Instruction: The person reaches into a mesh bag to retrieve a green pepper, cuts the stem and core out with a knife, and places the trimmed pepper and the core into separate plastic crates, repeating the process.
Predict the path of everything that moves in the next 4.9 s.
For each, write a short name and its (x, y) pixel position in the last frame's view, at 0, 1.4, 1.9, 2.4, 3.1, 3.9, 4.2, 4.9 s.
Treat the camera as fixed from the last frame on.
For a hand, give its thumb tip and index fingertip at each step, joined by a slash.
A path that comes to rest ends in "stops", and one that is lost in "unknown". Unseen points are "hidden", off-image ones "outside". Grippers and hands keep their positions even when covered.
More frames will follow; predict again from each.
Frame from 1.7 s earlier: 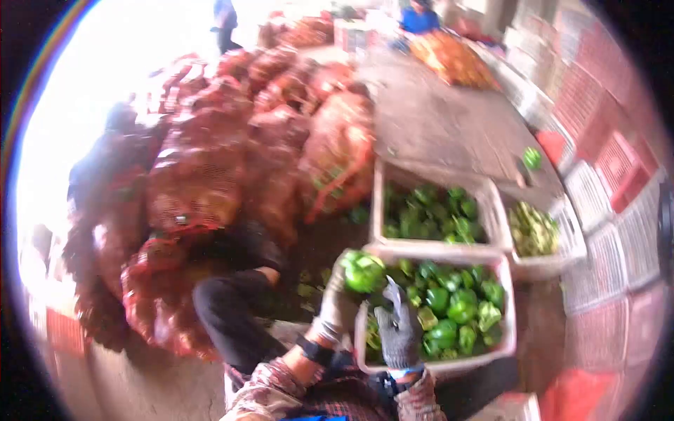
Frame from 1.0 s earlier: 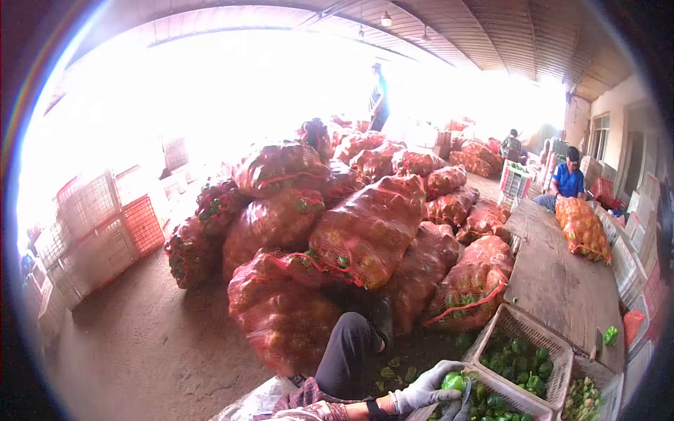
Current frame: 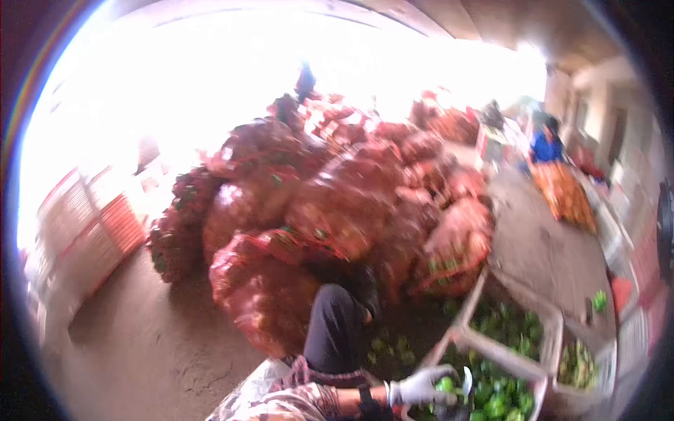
small curved knife: (467, 382) (469, 404) outside (536, 404) (500, 412) (493, 400) outside outside
green bell pepper: (445, 387) (465, 398) (476, 407) hidden hidden hidden hidden hidden
large green bell pepper: hidden hidden hidden hidden (487, 330) (489, 381) (481, 398) (493, 376)
left hand: (451, 399)/(458, 376) (471, 401)/(475, 393) (478, 413)/(483, 403) (492, 382)/(500, 370) (485, 337)/(493, 325) (490, 374)/(496, 366) (482, 377)/(489, 383) (497, 372)/(500, 362)
right hand: (443, 397)/(464, 375) (449, 406)/(460, 399) (475, 415)/(473, 415) (561, 381)/(560, 382) (495, 412)/(496, 410) (475, 402)/(491, 394) (479, 415)/(476, 415) outside

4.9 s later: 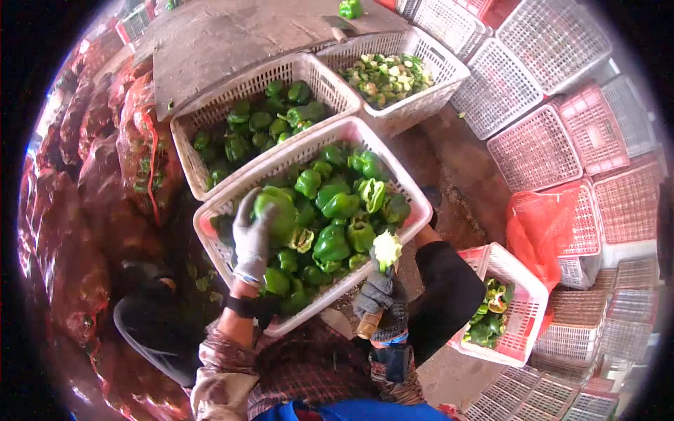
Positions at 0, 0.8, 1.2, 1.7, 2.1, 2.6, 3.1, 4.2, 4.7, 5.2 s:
small curved knife: (383, 274) hidden hidden (307, 65) (262, 207) (290, 293) (297, 248) (337, 238) (325, 251) (334, 222)
green bell pepper with long stem: hidden hidden hidden (304, 126) (269, 270) (238, 283) (271, 253) (320, 233) (321, 263) (315, 232)
left hand: (271, 207)/(263, 191) (327, 194)/(320, 181) (319, 188)/(310, 172) (301, 184)/(295, 164) (260, 301)/(245, 236) (238, 318)/(206, 267) (257, 305)/(236, 252) (283, 248)/(260, 224) (304, 264)/(321, 256) (270, 242)/(288, 233)
right hand: (394, 272)/(390, 279) (333, 97)/(334, 92) (286, 127)/(290, 125) (286, 81)/(280, 77) (255, 232)/(255, 241) (282, 321)/(286, 313) (282, 279)/(282, 240) (320, 269)/(332, 221) (315, 293)/(319, 243) (319, 263)/(324, 213)

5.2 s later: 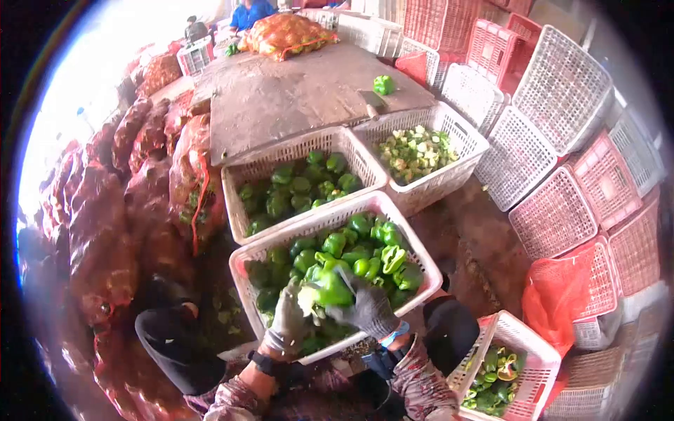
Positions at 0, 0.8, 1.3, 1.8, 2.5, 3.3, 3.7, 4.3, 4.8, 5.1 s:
small curved knife: (345, 278) (392, 274) (346, 278) (277, 280) (229, 319) (252, 318) (233, 328) (239, 330) (245, 331) (274, 320)
green bell pepper with long stem: (332, 286) (369, 213) stops
green bell pepper: hidden (349, 174) (340, 176) (243, 294) (190, 360) (201, 349) (175, 352) (188, 363) (223, 369) (235, 374)
left hand: (291, 286)/(308, 283) (312, 200)/(312, 189) (333, 196)/(337, 176) (251, 294)/(247, 276) (211, 362)/(183, 321) (226, 368)/(191, 310) (209, 364)/(178, 322) (198, 359)/(187, 324) (241, 370)/(217, 328) (263, 381)/(241, 343)
right hand: (328, 309)/(338, 270) (392, 289)/(397, 274) (366, 230)/(370, 222) (238, 283)/(242, 273) (214, 353)/(220, 348) (241, 351)/(249, 313) (235, 354)/(230, 335) (253, 365)/(254, 350) (244, 371)/(239, 323) (249, 388)/(242, 347)

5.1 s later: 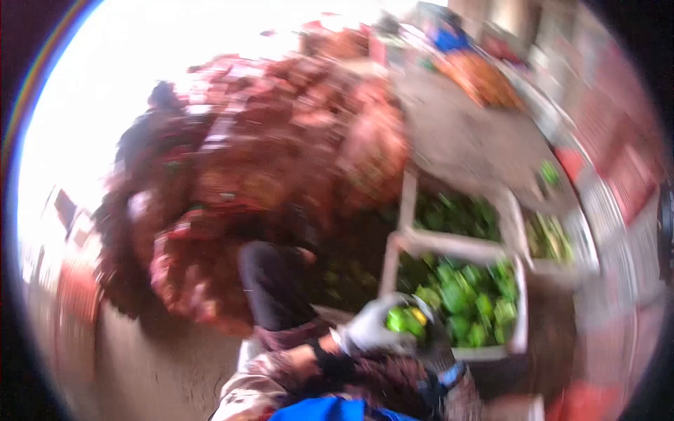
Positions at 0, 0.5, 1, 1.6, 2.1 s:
small curved knife: (446, 300) (463, 307) (461, 301) hidden hidden
green bell pepper: (406, 320) (452, 314) (452, 305) (438, 299) (435, 304)
left hand: (410, 339)/(413, 302) (428, 287)/(435, 281) (421, 314)/(429, 297) (437, 315)/(439, 311) (422, 334)/(433, 318)
right hand: (398, 338)/(415, 305) (433, 325)/(451, 300) (442, 316)/(468, 293) (435, 326)/(450, 308) (413, 324)/(434, 293)

